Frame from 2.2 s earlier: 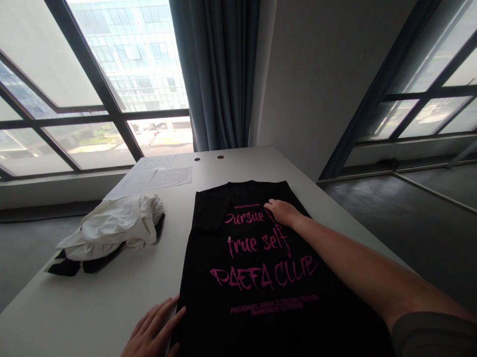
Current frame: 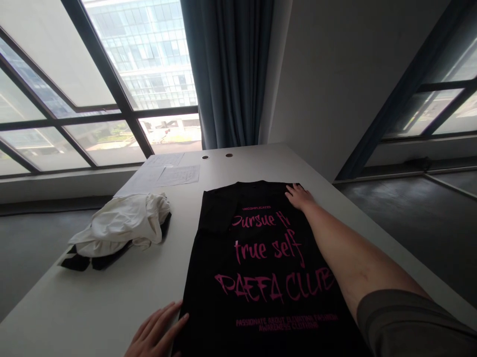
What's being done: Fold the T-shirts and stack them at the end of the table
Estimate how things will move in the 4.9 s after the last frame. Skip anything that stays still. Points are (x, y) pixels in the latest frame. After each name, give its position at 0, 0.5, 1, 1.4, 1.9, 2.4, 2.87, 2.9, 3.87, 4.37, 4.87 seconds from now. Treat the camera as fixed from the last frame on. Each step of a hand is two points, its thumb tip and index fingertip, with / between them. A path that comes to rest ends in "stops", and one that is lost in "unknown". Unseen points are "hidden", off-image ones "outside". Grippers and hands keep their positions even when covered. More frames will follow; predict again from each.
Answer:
black T-shirt with pink lettering: (270, 270) (269, 270) (271, 272) (271, 272) (271, 273) (271, 271) (271, 273) (271, 273) (270, 274) (266, 271) (249, 266)
right hand: (286, 192)/(288, 186) (282, 191)/(286, 183) (270, 209)/(267, 198) (287, 220)/(292, 208) (301, 224)/(295, 220) (294, 235)/(289, 218) (293, 237)/(289, 219) (293, 237)/(289, 220) (299, 231)/(297, 219) (292, 230)/(292, 215) (266, 217)/(266, 205)

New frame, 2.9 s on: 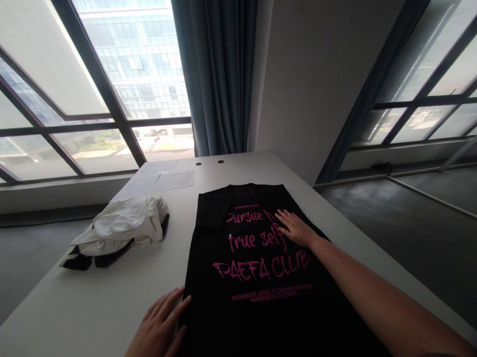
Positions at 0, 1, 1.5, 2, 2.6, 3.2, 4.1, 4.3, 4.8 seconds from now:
black T-shirt with pink lettering: (261, 261) (259, 261) (256, 260) (242, 257) (242, 258) (241, 259) (246, 266) (246, 269) (244, 274)
left hand: (179, 321)/(191, 298) (202, 215)/(202, 210) (196, 216)/(196, 210) (190, 213)/(186, 209) (199, 232)/(196, 221) (206, 211)/(201, 212) (179, 334)/(186, 301) outside/(178, 347) outside
right hand: (277, 228)/(274, 214) (283, 223)/(281, 213) (277, 223)/(277, 211) (255, 213)/(255, 203) (262, 214)/(261, 207) (263, 213)/(262, 207) (269, 231)/(266, 220) (297, 259)/(290, 248) (332, 283)/(332, 277)

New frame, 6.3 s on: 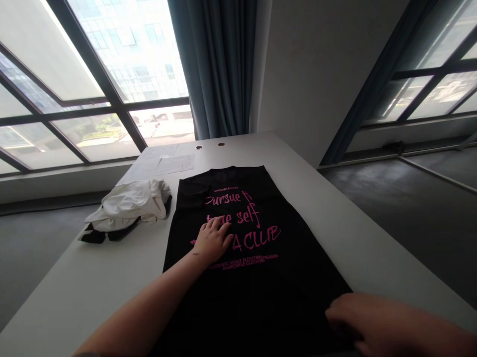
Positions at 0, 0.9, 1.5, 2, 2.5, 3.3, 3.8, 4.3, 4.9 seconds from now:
left hand: (232, 235)/(231, 223) (225, 335)/(244, 300) (189, 290)/(197, 270) (211, 190)/(204, 190) (209, 191)/(210, 187) (205, 195)/(204, 195) (198, 196)/(190, 190) (201, 186)/(198, 182) (201, 187)/(192, 183)
right hand: (361, 341)/(343, 339) (236, 254)/(228, 235) (225, 227)/(222, 214) stops

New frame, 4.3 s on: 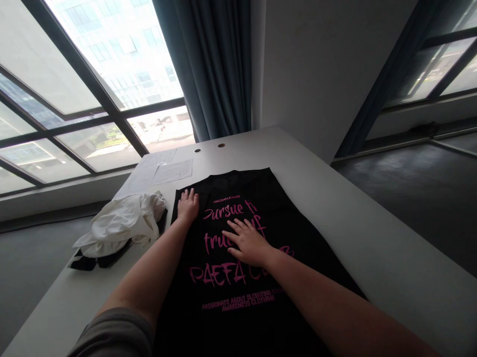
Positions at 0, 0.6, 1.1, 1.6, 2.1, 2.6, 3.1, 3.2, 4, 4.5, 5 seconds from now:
black T-shirt with pink lettering: (241, 268) (242, 262) (244, 259) (245, 258) (245, 257) (240, 267) (240, 277) (241, 279) (240, 280) (242, 263) (242, 263)
right hand: (227, 250)/(222, 232) (249, 190)/(251, 180) (256, 185)/(260, 176) (256, 185)/(260, 176) (257, 185)/(260, 176) (263, 232)/(261, 215) (279, 280)/(272, 255) (280, 280)/(272, 256) (281, 281)/(273, 256) (264, 217)/(261, 202) (263, 224)/(261, 207)

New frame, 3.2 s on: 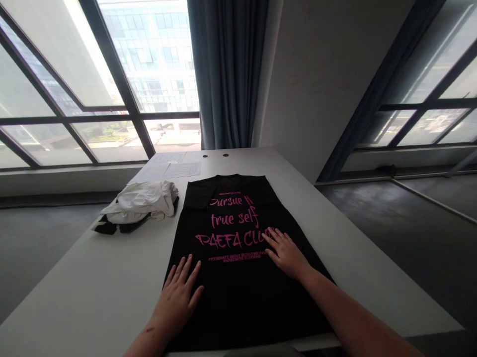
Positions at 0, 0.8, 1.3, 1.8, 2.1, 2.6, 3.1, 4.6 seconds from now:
black T-shirt with pink lettering: (238, 247) (238, 247) (237, 243) (238, 243) (239, 243) (238, 244) (239, 245) (236, 237)
left hand: (199, 286)/(201, 262) (208, 230)/(208, 227) (207, 209)/(204, 202) (209, 213)/(207, 204) (210, 214)/(208, 205) (194, 250)/(196, 235) (161, 287)/(167, 267) (169, 289)/(178, 263)
right hand: (266, 250)/(262, 235) (267, 251)/(263, 235) (258, 209)/(257, 200) (257, 215)/(256, 203) (258, 213)/(256, 203) (259, 213)/(256, 204) (263, 211)/(259, 205) (187, 191)/(186, 194)

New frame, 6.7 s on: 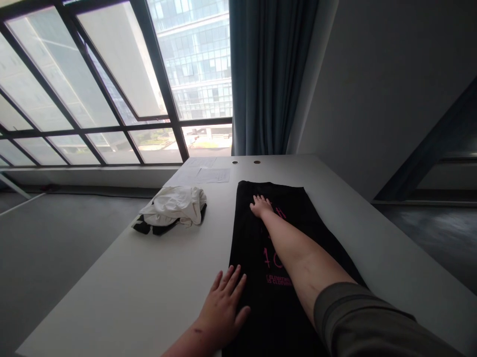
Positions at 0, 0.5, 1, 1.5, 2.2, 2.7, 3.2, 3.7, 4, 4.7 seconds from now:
black T-shirt with pink lettering: (283, 260) (283, 258) (283, 264) (282, 263) (277, 247) (278, 247) (279, 256) (280, 258) (283, 259) (284, 257)
left hand: (244, 309)/(248, 276) (236, 339)/(254, 306) outside (261, 353)/(262, 340) (268, 282)/(262, 254) (265, 281)/(262, 254) (264, 290)/(271, 265) outside outside outside
right hand: (252, 203)/(254, 196) (252, 205)/(252, 197) (257, 242)/(252, 228) (258, 239)/(251, 228) (234, 193)/(238, 186) (236, 188)/(241, 182) (311, 193)/(307, 195) (316, 205)/(308, 201) (314, 205)/(307, 201) unknown

